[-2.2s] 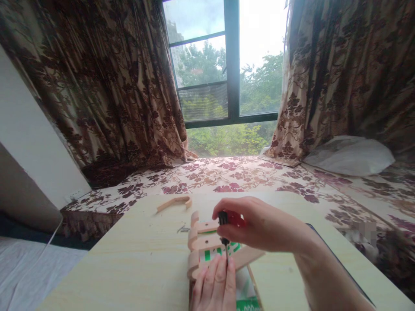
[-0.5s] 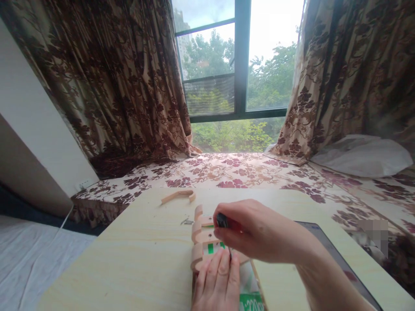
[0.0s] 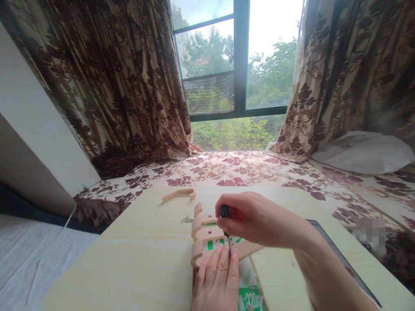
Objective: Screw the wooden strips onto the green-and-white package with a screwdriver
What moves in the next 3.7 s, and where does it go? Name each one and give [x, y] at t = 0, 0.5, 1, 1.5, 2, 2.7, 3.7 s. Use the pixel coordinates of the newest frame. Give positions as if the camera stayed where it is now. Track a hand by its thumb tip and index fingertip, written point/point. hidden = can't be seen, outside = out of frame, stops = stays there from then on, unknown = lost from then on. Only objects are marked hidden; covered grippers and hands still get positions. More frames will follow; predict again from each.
left hand: [227, 273]/[235, 253] [227, 272]/[236, 253] [227, 274]/[236, 255] [227, 268]/[234, 256] [227, 267]/[234, 255] [226, 268]/[233, 254] outside/[237, 250]
right hand: [223, 224]/[227, 226] [220, 221]/[229, 223] [215, 224]/[227, 226] [219, 227]/[227, 230] [223, 219]/[229, 222] [233, 220]/[235, 227] [231, 231]/[229, 232]

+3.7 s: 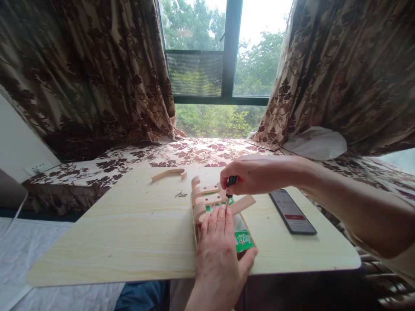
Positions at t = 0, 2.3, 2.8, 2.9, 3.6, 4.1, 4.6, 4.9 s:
black and red screwdriver: [230, 191] hidden hidden hidden [229, 200] [229, 199] stops

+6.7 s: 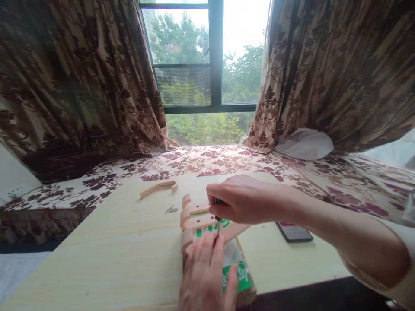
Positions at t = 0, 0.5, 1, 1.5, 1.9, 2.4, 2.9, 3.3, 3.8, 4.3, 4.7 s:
right hand: [216, 206]/[220, 208] [212, 206]/[216, 206] [215, 209]/[209, 208] [216, 211]/[210, 209] [214, 211]/[209, 210] [218, 213]/[216, 211] [218, 212]/[218, 211] [216, 207]/[219, 210] [213, 207]/[218, 209] [220, 207]/[224, 210] [217, 208]/[221, 213]

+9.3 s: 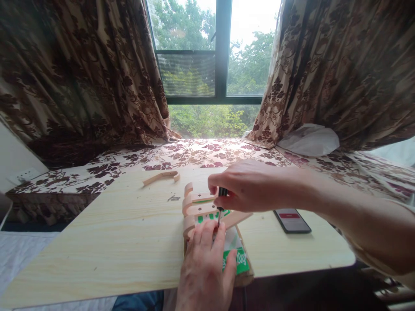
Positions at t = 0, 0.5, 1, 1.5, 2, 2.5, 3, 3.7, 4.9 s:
black and red screwdriver: [221, 205] [239, 192] [246, 204] [240, 216] [262, 204] [231, 207] [223, 208] [219, 203] [218, 203]
right hand: [221, 196]/[222, 198] [239, 190]/[237, 196] [254, 203]/[248, 203] [243, 212]/[240, 214] [265, 201]/[264, 202] [229, 201]/[233, 205] [221, 201]/[223, 204] [218, 205]/[219, 209] [216, 202]/[217, 200]

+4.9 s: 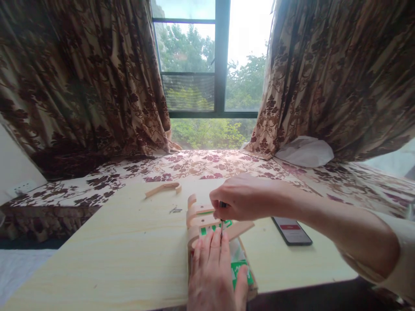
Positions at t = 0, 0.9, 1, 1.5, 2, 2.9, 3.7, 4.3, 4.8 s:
right hand: [221, 211]/[222, 210] [217, 212]/[217, 213] [218, 211]/[218, 212] [223, 211]/[223, 212] [223, 212]/[222, 213] [229, 210]/[224, 213] [222, 209]/[226, 213] [227, 213]/[228, 209] [226, 207]/[231, 211]

